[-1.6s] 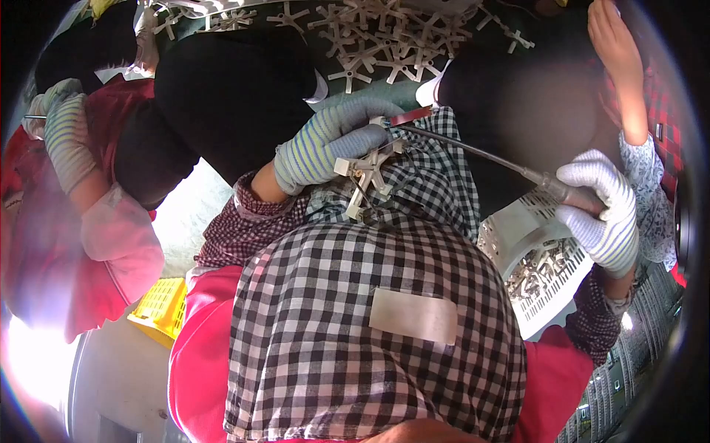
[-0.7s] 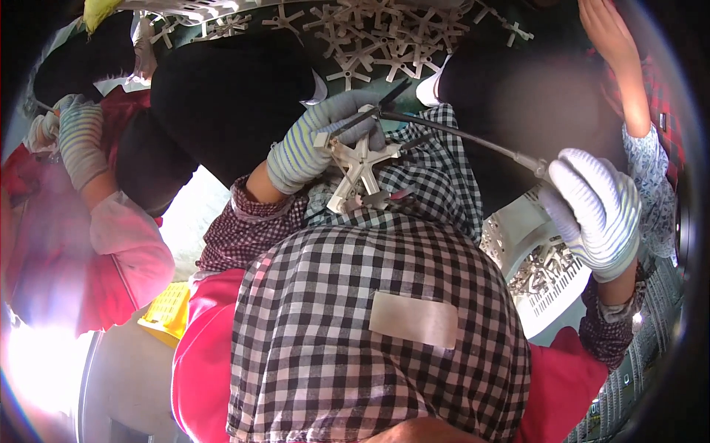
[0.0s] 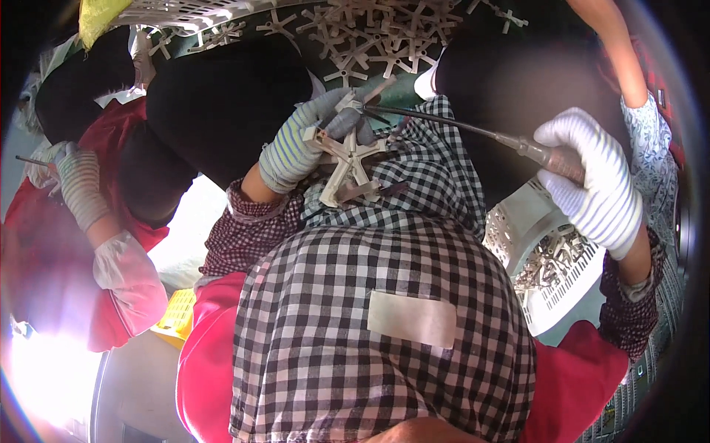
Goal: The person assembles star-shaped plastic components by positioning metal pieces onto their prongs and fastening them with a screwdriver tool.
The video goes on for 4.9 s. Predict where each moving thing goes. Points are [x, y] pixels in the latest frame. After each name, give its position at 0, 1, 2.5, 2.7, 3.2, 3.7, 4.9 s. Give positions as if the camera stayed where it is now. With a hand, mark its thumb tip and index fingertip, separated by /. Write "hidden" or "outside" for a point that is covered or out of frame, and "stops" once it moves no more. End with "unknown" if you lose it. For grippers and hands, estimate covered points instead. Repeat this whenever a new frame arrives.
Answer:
long screwdriver with brown handle: [486, 133] [471, 123] [472, 118] [562, 163] [587, 236] hidden [532, 27]
white plastic star with metal clips: [349, 157] [344, 154] [342, 121] [349, 115] [516, 208] hidden hidden
left hand: [350, 118]/[371, 100] [350, 112]/[364, 100] [318, 76]/[334, 53] [322, 77]/[333, 46] [464, 160]/[476, 90] [396, 90]/[404, 74] outside
right hand: [556, 176]/[552, 138] [546, 157]/[529, 119] [498, 154]/[491, 132] [496, 182]/[506, 177] [534, 224]/[536, 199] [580, 298]/[578, 289] [484, 76]/[479, 51]

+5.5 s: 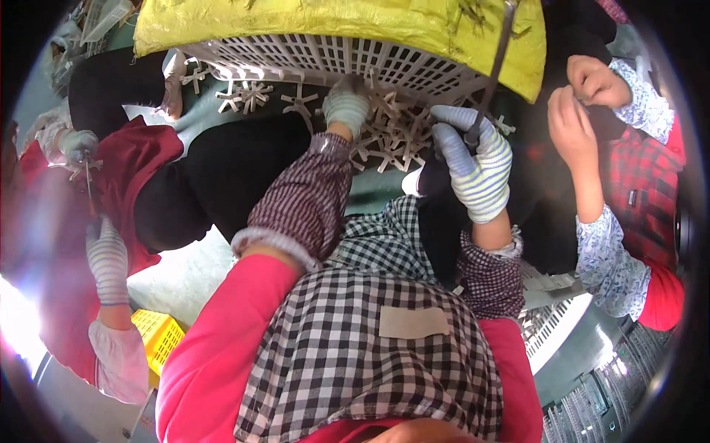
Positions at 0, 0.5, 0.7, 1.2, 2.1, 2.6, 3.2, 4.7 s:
long screwdriver with brown handle: [488, 94] [532, 115] [470, 75] outside outside [457, 29] [481, 54] [503, 71]
white five-pronged plastic star: hidden [432, 164] [397, 154] [370, 105] [367, 98] [357, 74] [372, 91] [405, 117]
V-shaped metal clip: hidden hidden hidden hidden outside [428, 67] hidden [433, 132]
left hand: [361, 89]/[356, 86] [379, 168]/[385, 108] [408, 166]/[424, 123] [374, 103]/[397, 72] [377, 110]/[394, 67] [388, 92]/[390, 46] [394, 113]/[397, 80] [379, 125]/[401, 97]
right hand: [437, 132]/[437, 118] [458, 136]/[452, 126] [427, 121]/[422, 108] [485, 11]/[496, 9] outside [423, 66]/[413, 51] [436, 74]/[426, 74] [436, 103]/[426, 90]

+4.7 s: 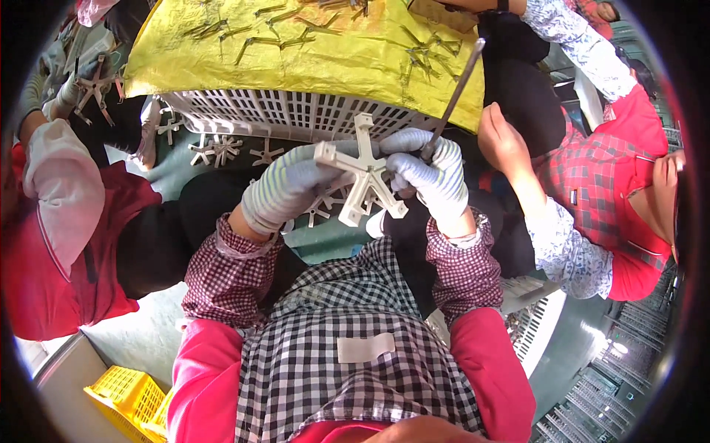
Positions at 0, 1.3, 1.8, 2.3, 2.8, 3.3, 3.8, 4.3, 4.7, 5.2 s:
long screwdriver with brown handle: [442, 124] [416, 16] [432, 78] [426, 107] [421, 113] [435, 131] [413, 155] [403, 162] [429, 245] [437, 265]
white five-pronged plastic star: [368, 169] [342, 127] [353, 147] [361, 166] [362, 174] [376, 205] [358, 238] [354, 242] [333, 288] [327, 293]
V-shaped metal clip: [390, 179] hidden [402, 134] [398, 142] [395, 144] [410, 164] [382, 202] [381, 201] [342, 261] [336, 265]
left hand: [350, 177]/[365, 154] [357, 133]/[364, 131] [364, 156]/[361, 118] [373, 179]/[371, 137] [366, 190]/[369, 147] [345, 244]/[370, 175] [375, 205]/[380, 196] [371, 208]/[379, 205] [332, 262]/[348, 252] [325, 264]/[336, 259]
right hand: [392, 156]/[383, 147] [425, 34]/[425, 20] [401, 108]/[400, 107] [399, 138]/[401, 147] [394, 141]/[394, 147] [412, 160]/[407, 150] [384, 211]/[378, 184] [374, 217]/[370, 171] [410, 260]/[409, 233] [464, 306]/[468, 280]

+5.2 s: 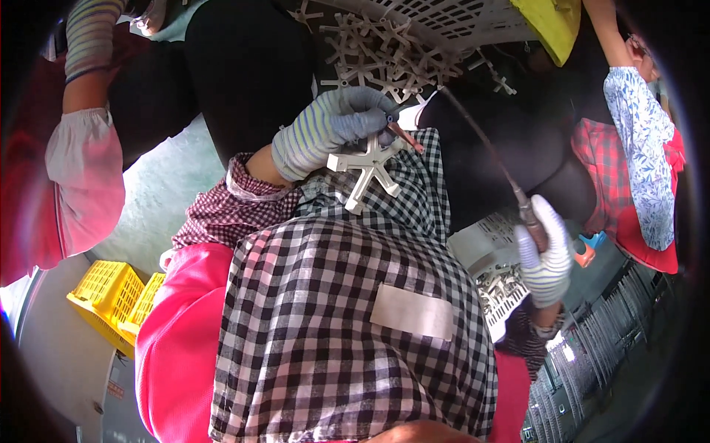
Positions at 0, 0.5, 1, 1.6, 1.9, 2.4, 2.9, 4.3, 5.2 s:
white five-pronged plastic star: [373, 162] [378, 158] [386, 164] [379, 172] [380, 171] [379, 178] [376, 176] [374, 179] [371, 181]
V-shaped metal clip: [396, 124] [405, 121] [411, 129] [410, 131] [417, 138] [408, 138] [404, 137] [398, 138] [396, 137]
left hand: [386, 116]/[395, 119] [399, 116]/[405, 117] [405, 123]/[414, 125] [401, 141]/[407, 136] [402, 141]/[413, 143] [394, 147]/[409, 134] [390, 150]/[410, 138] [389, 164]/[393, 161] [391, 146]/[396, 152]
right hand: [522, 232]/[535, 202] [564, 220]/[567, 190] [557, 222]/[560, 197] [560, 220]/[558, 189] [565, 230]/[558, 190] [571, 226]/[571, 197] [556, 224]/[563, 169] [545, 207]/[541, 185] [539, 191]/[529, 160]

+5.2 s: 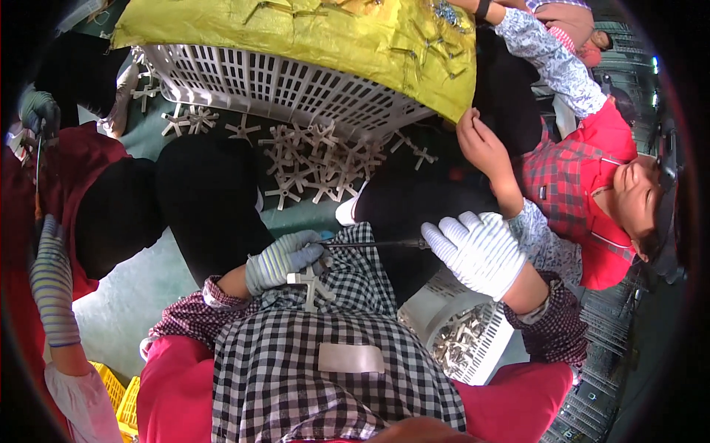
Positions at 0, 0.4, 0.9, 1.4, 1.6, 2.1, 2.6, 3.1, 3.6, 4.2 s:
long screwdriver with brown handle: [405, 244] [408, 240] [400, 256] [396, 252] [439, 193] [366, 111] [432, 42] [418, 32] [418, 33] [424, 87]
white five-pronged plastic star: [312, 280] [316, 275] [314, 282] [310, 273] [304, 237] [325, 210] [308, 155] [328, 182] [333, 181] [332, 187]
V-shaped metal clip: [325, 239] [332, 240] [325, 247] [319, 243] [284, 197] [288, 170] [238, 126] [269, 150] [274, 151] [292, 161]
left hand: [321, 248]/[328, 251] [323, 271]/[334, 248] [321, 273]/[330, 258] [323, 253]/[330, 239] [293, 206]/[305, 181] [279, 199]/[321, 166] [304, 140]/[339, 123] [346, 160]/[363, 133] [349, 164]/[363, 132] [354, 168]/[355, 130]
right hand: [449, 251]/[435, 229] [455, 256]/[429, 228] [436, 261]/[426, 247] [429, 260]/[421, 257] [436, 232]/[425, 224] [345, 170]/[346, 156] [424, 54]/[429, 52] [420, 50]/[430, 46] [415, 47]/[425, 46] [377, 134]/[368, 124]

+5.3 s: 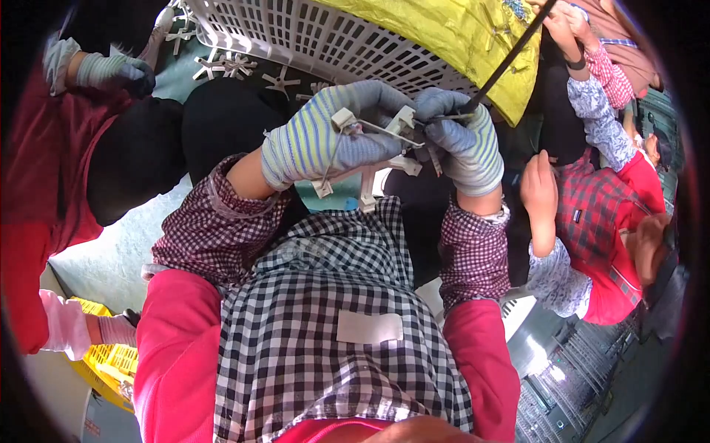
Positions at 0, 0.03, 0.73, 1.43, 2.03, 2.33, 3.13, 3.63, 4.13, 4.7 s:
long screwdriver with brown handle: [486, 87] [484, 87] [474, 118] [443, 106] [408, 208] [421, 210] [465, 219] [481, 229] [470, 257] [466, 242]
white five-pronged plastic star: [368, 163] [367, 166] [366, 190] [362, 195] [355, 173] [334, 152] [343, 199] [348, 210] [332, 240] [345, 243]
V-shaped metal clip: [353, 127] [355, 133] [364, 161] [363, 179] hidden hidden [313, 199] [329, 215] [339, 230] [348, 242]
V-shaped metal clip: [430, 126] [427, 127] [424, 162] [409, 150] [397, 139] [369, 106] [378, 159] [390, 174] [389, 193] [388, 209]
left hand: [404, 148]/[410, 116] [404, 149]/[411, 118] [398, 153]/[407, 151] [393, 166]/[401, 156] [379, 128]/[380, 123] [346, 95]/[347, 90] [357, 157]/[370, 139] [374, 175]/[382, 161] [357, 217]/[360, 203] [376, 221]/[377, 215]
right hand: [427, 127]/[419, 116] [427, 127]/[419, 116] [421, 166]/[421, 146] [406, 153]/[409, 125] [412, 197]/[415, 156] [361, 259]/[361, 212] [502, 266]/[524, 244] [523, 277]/[536, 254] [503, 280]/[501, 267] [506, 265]/[508, 240]

